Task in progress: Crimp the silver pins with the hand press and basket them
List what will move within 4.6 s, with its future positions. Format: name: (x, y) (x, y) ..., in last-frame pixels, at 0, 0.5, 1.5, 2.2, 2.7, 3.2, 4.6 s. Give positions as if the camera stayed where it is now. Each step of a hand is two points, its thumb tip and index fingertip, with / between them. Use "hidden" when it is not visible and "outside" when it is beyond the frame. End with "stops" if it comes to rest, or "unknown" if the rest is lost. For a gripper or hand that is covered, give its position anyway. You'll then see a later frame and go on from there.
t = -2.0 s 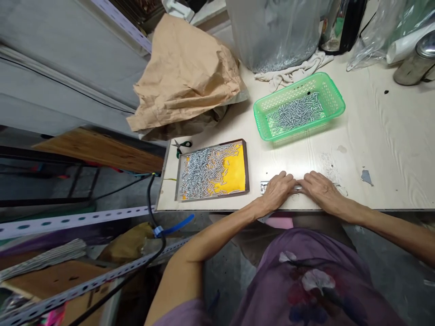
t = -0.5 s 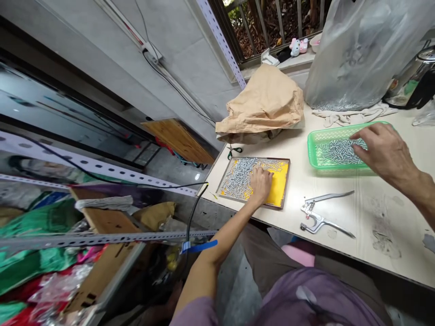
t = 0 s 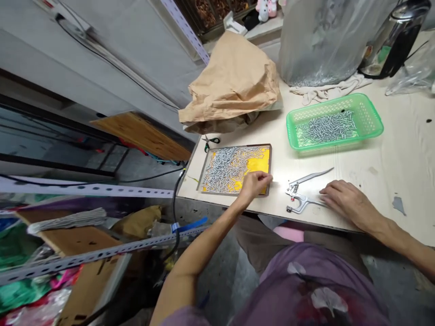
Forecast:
silver hand press pliers: (304, 191) (306, 193) (304, 197) (313, 195) (316, 199) (309, 197) (305, 201)
silver pin: (274, 181) (292, 200) (292, 205) hidden hidden hidden hidden
left hand: (269, 177)/(271, 179) (292, 201)/(290, 204) (294, 210)/(289, 215) (311, 203)/(315, 182) (323, 199)/(314, 200) (327, 211)/(329, 195) (248, 172)/(248, 174)
right hand: (322, 196)/(320, 196) (321, 204)/(319, 206) (312, 203)/(307, 179) (324, 204)/(321, 184) (321, 196)/(325, 201) (327, 184)/(324, 181) (328, 152)/(320, 149)

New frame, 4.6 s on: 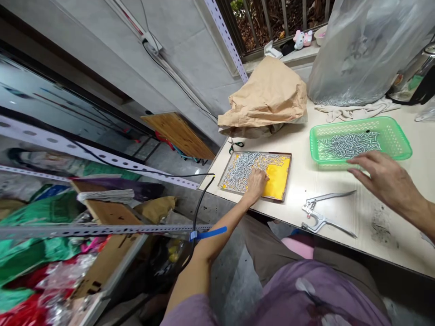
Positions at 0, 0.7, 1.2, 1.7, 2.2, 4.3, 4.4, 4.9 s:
silver hand press pliers: (323, 213) (324, 213) (320, 209) (319, 208) (318, 210) (317, 209) stops
left hand: (266, 177)/(265, 179) (314, 219)/(306, 220) (308, 221)/(304, 226) (306, 221)/(302, 225) (300, 207)/(298, 211) (323, 229)/(329, 218) (308, 223)/(312, 214) (271, 168)/(270, 173)
right hand: (351, 168)/(343, 164) (340, 227)/(341, 230) (337, 220)/(335, 220) (331, 222)/(327, 184) (333, 214)/(335, 203) (300, 219)/(304, 222) (297, 219)/(300, 221) (348, 137)/(340, 131)

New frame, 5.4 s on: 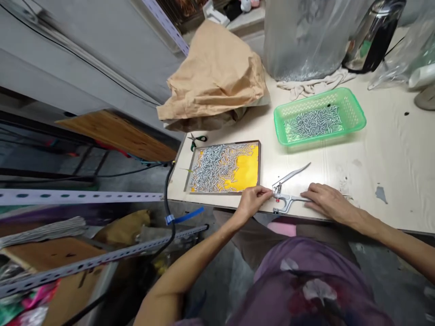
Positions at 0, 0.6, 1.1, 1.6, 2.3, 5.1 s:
silver hand press pliers: (289, 191) (289, 191) (290, 192) (289, 193) (298, 192) (271, 205)
left hand: (271, 191)/(270, 193) (278, 204)/(275, 208) (278, 205)/(274, 210) (279, 204)/(273, 210) (301, 201)/(303, 180) unknown
right hand: (304, 201)/(302, 198) (305, 201)/(305, 204) (302, 205)/(296, 173) (305, 200)/(301, 181) (308, 202)/(304, 182) (282, 189)/(283, 196)

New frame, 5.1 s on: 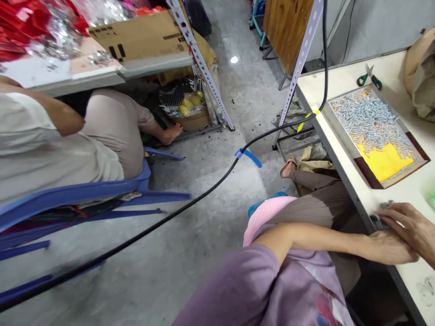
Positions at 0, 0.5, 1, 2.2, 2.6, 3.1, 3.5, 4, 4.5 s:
silver hand press pliers: (384, 217) (383, 218) (383, 221) (402, 230) (394, 227) (386, 223) (388, 220) (386, 220) (392, 224)
silver pin: hidden hidden hidden hidden hidden (398, 213) (374, 217) (367, 217) (372, 219)
right hand: (395, 218)/(376, 218) (380, 212)/(375, 216) (379, 207)/(380, 208) outside/(429, 242) (412, 248)/(395, 238) (394, 242)/(384, 236) (403, 244)/(390, 239) (403, 243)/(390, 238) (412, 239)/(398, 235)

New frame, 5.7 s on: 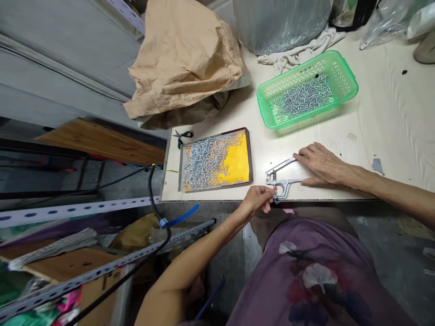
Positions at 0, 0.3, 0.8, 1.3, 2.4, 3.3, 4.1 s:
silver hand press pliers: (285, 177) (285, 177) (294, 173) (294, 171) (287, 166) (283, 166) (288, 168)
left hand: (280, 189)/(274, 196) (279, 186)/(278, 185) (296, 182)/(298, 163) (297, 171)/(294, 171) (321, 187)/(318, 171) (225, 166)/(226, 168) (280, 181)/(278, 185)
right hand: (299, 180)/(295, 159) (301, 180)/(299, 166) (307, 182)/(300, 163) (304, 166)/(305, 169) (267, 180)/(268, 181) (294, 169)/(294, 171) (304, 171)/(305, 178)

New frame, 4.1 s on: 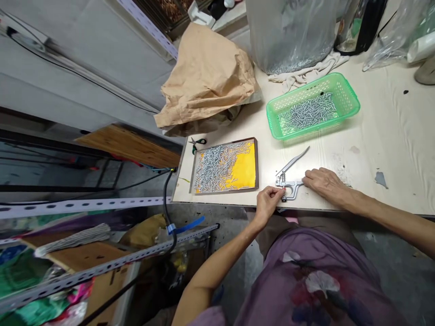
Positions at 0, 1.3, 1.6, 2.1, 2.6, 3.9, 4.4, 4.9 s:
left hand: (284, 189)/(282, 193) (284, 197)/(283, 200) (284, 199)/(284, 202) (282, 199)/(283, 201) (294, 212)/(297, 214) (291, 195)/(287, 202) stops
right hand: (308, 180)/(308, 187) (295, 153)/(296, 158) (296, 154)/(297, 159) (305, 157)/(304, 161) (304, 156)/(305, 162) (298, 154)/(296, 159) (298, 155)/(297, 160) (299, 158)/(299, 161)

